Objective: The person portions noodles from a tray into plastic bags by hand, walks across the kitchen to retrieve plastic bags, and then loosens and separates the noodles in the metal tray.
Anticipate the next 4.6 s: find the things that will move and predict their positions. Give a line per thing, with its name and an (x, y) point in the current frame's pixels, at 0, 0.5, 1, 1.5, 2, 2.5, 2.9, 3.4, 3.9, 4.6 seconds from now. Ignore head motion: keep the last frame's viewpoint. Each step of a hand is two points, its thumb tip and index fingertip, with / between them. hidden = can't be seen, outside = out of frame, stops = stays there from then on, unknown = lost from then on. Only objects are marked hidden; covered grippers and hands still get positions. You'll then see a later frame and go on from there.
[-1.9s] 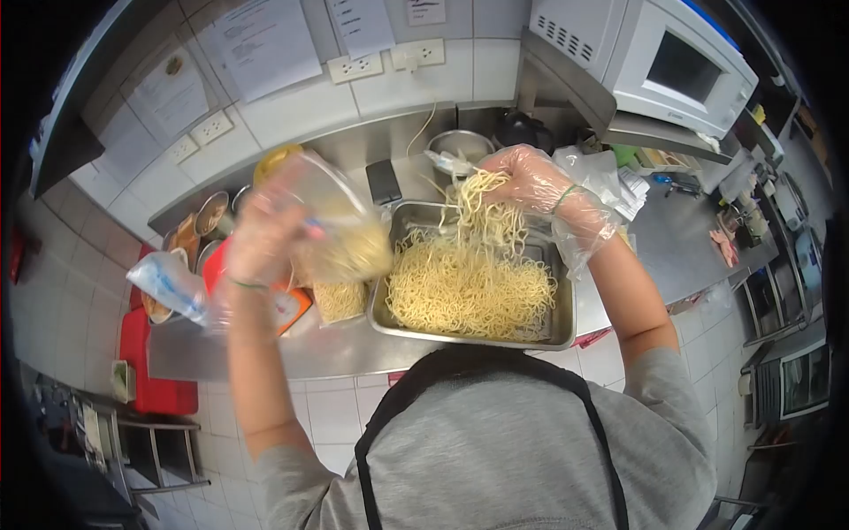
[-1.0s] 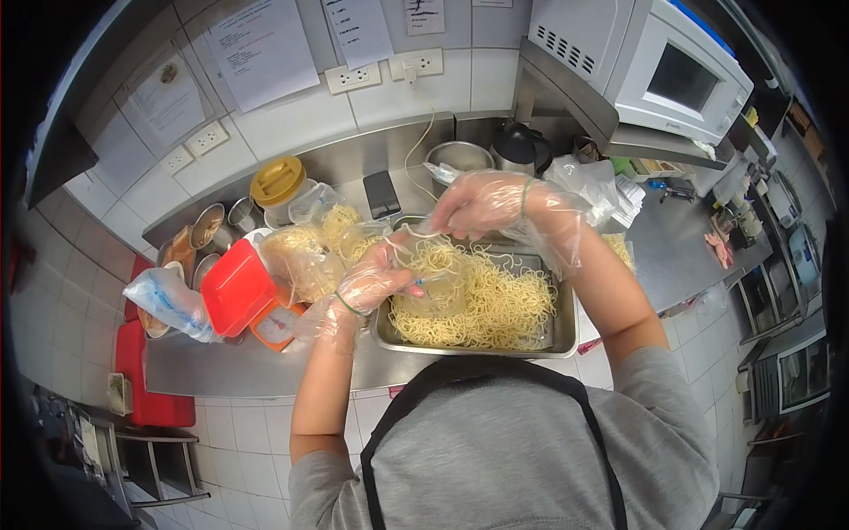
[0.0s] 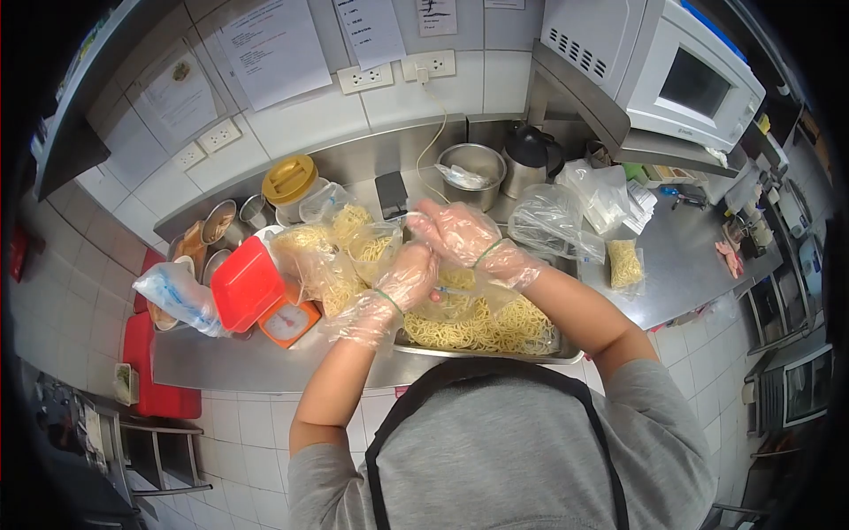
clear plastic noodle bag: (451, 289) (440, 278) (442, 280) (311, 233) (221, 268) (244, 298) (244, 298) (248, 291) (291, 233) (334, 236)
loose yellow noodles: (480, 325) (480, 325) (480, 325) (480, 325) (480, 325) (480, 325) (480, 325) (480, 325) (480, 325) (458, 288)
left hand: (438, 256)/(435, 257) (432, 286)/(425, 244) (418, 285)/(433, 245) (240, 221)/(244, 169) (205, 275)/(196, 236) (240, 346)/(223, 315) (234, 347)/(218, 316) (249, 302)/(241, 278) (251, 201)/(247, 180) (335, 255)/(325, 223)
right hand: (410, 220)/(422, 215) (471, 265)/(475, 248) (442, 265)/(451, 216) (473, 281)/(480, 251) (473, 282)/(477, 254) (472, 281)/(476, 256) (472, 281)/(478, 256) (472, 282)/(477, 257) (472, 283)/(478, 256) (505, 300)/(496, 260)

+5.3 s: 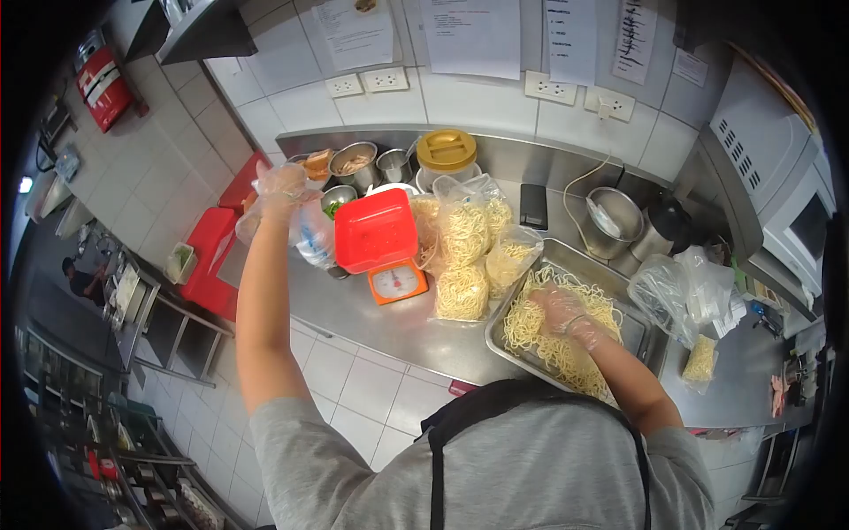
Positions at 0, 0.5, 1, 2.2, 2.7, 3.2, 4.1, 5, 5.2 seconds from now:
clear plastic noodle bag: hidden (285, 189) (336, 105) (547, 253) (545, 250) (543, 248) (577, 253) (573, 299) (581, 324)
loose yellow noodles: (560, 331) (586, 331) (583, 338) (587, 343) (621, 313) (640, 288) (604, 338) (607, 350) (597, 344)
left hand: (314, 195)/(300, 178) (267, 141)/(271, 146) (201, 92)/(226, 82) (528, 274)/(533, 254) (525, 274)/(531, 251) (527, 272)/(530, 249) (566, 270)/(575, 239) (569, 309)/(572, 266) (582, 315)/(595, 276)
right hand: (542, 333)/(532, 296) (602, 330)/(597, 276) (576, 313)/(568, 276) (566, 347)/(566, 289) (615, 278)/(606, 242) (639, 242)/(645, 201) (591, 322)/(588, 311) (572, 305)/(566, 282) (574, 287)/(581, 277)

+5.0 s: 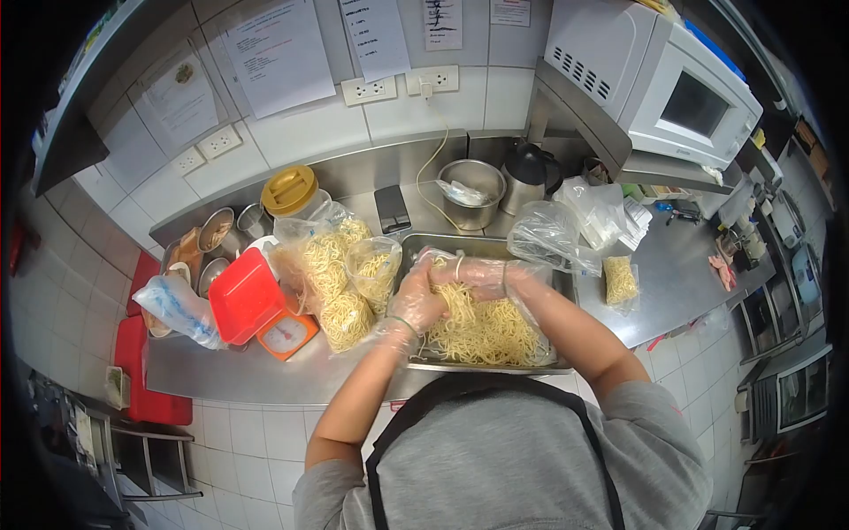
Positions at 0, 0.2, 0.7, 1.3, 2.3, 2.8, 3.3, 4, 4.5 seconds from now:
clear plastic noodle bag: (448, 285) (465, 305) (439, 272) (445, 278) (426, 276) (313, 234) (220, 271) (237, 313) (223, 265)
left hand: (445, 297)/(433, 255) (459, 298)/(457, 256) (434, 274)/(426, 246) (440, 276)/(437, 258) (400, 268)/(405, 245) (251, 223)/(252, 172) (205, 275)/(189, 244) (234, 360)/(220, 338) (214, 254)/(201, 212)
right hand: (441, 294)/(434, 272) (440, 275)/(447, 261) (440, 301)/(456, 246) (442, 273)/(434, 240) (428, 251)/(421, 234) (456, 316)/(458, 280) (456, 312)/(458, 279) (455, 310)/(458, 278) (480, 286)/(474, 274)

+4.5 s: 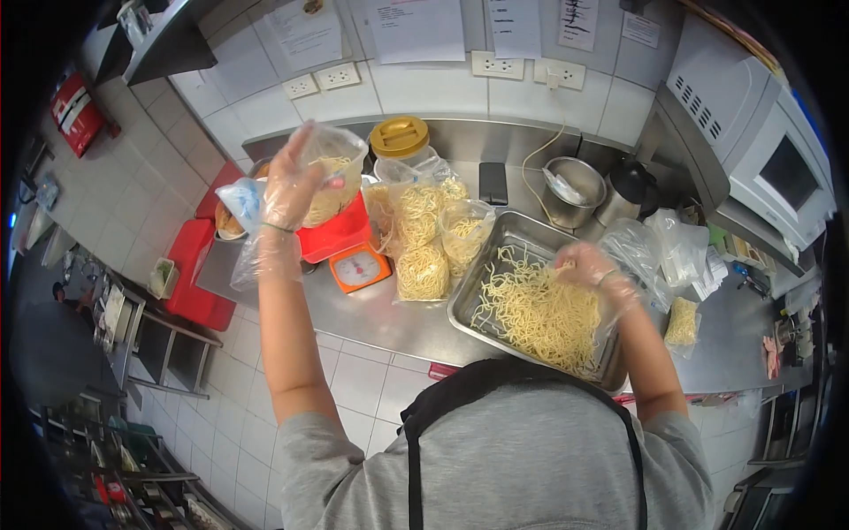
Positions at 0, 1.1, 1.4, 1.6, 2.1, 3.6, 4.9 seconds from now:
clear plastic noodle bag: (328, 179) (509, 271) (512, 272) (513, 270) (518, 277) (321, 204) (349, 182)
loose yellow noodles: (544, 311) (569, 311) stops
left hand: (323, 165)/(319, 125) (499, 275)/(502, 233) (504, 273)/(504, 230) (502, 269)/(501, 231) (518, 256)/(510, 263) (301, 211)/(296, 166) (344, 166)/(329, 128)
right hand: (560, 279)/(557, 266) (533, 249)/(526, 212) (523, 282)/(518, 242) (535, 262)/(520, 234) (518, 217)/(516, 214) (544, 292)/(550, 277) (556, 299)/(562, 283)

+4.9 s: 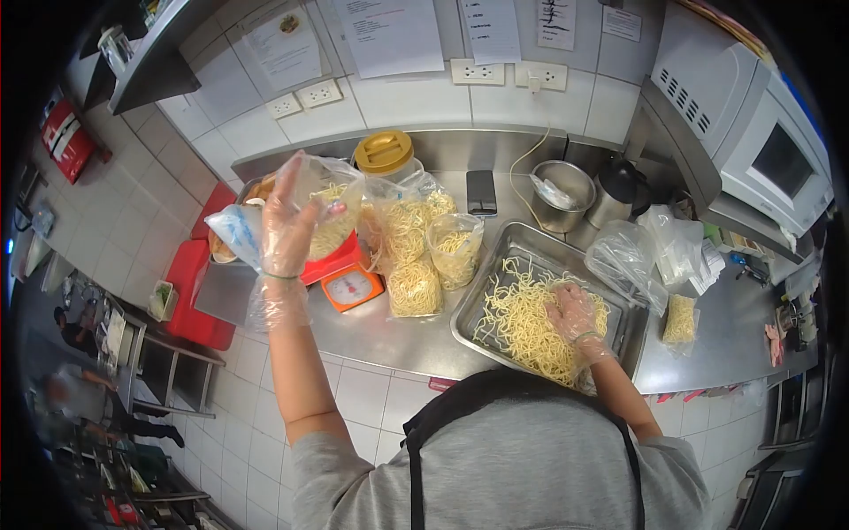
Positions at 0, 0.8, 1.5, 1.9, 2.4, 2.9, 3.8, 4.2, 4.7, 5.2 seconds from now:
clear plastic noodle bag: (329, 209) (407, 226) stops
clear plastic noodle bag: hidden hidden hidden hidden (244, 227) (233, 150) (498, 225) (502, 248) (517, 223) (521, 238)
loose yellow noodles: (537, 322) (531, 319) (536, 328) (525, 323) (524, 318) (523, 326) (544, 331) (524, 321) (521, 317) (539, 313)
blue-printed pack of plastic bags: (236, 233) (236, 233) (236, 233) (256, 246) (259, 246) (251, 236) stops
left hand: (323, 194)/(306, 156) (426, 229)/(418, 201) (268, 212)/(236, 174) (249, 223)/(244, 209) (217, 191)/(220, 195) (165, 114)/(175, 111) (472, 251)/(480, 226) (478, 274)/(483, 252) (490, 231)/(507, 202) (496, 251)/(525, 219)
right hand: (550, 308)/(555, 290) (511, 314)/(519, 280) (554, 343)/(548, 285) (535, 357)/(532, 297) (533, 357)/(533, 299) (528, 342)/(529, 278) (534, 296)/(543, 238) (539, 335)/(540, 295) (522, 325)/(518, 277) (542, 302)/(540, 278)

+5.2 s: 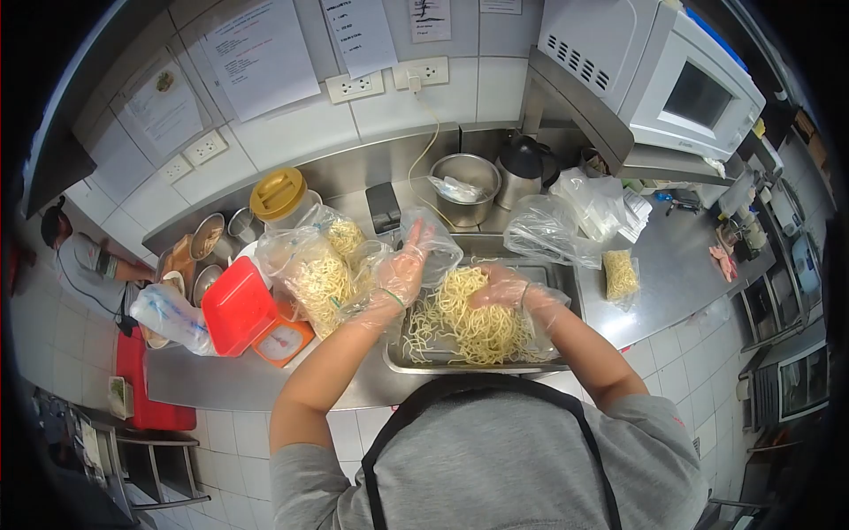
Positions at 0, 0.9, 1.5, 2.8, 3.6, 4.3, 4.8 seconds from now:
clear plastic noodle bag: (431, 246) (446, 267) (437, 280) (418, 277) (386, 273) (212, 296) (226, 338)
loose yellow noodles: (471, 315) (465, 312) (459, 331) stops
left hand: (410, 267)/(430, 226) (448, 281)/(441, 243) (431, 289)/(427, 251) (405, 278)/(397, 240) (367, 287)/(361, 228) (209, 287)/(179, 271) (249, 375)/(227, 362)
right hand: (470, 305)/(462, 280) (448, 278)/(438, 272) (463, 271)/(450, 242) (480, 290)/(485, 261) (464, 257)/(467, 240) (460, 302)/(462, 273) (460, 302)/(462, 273)

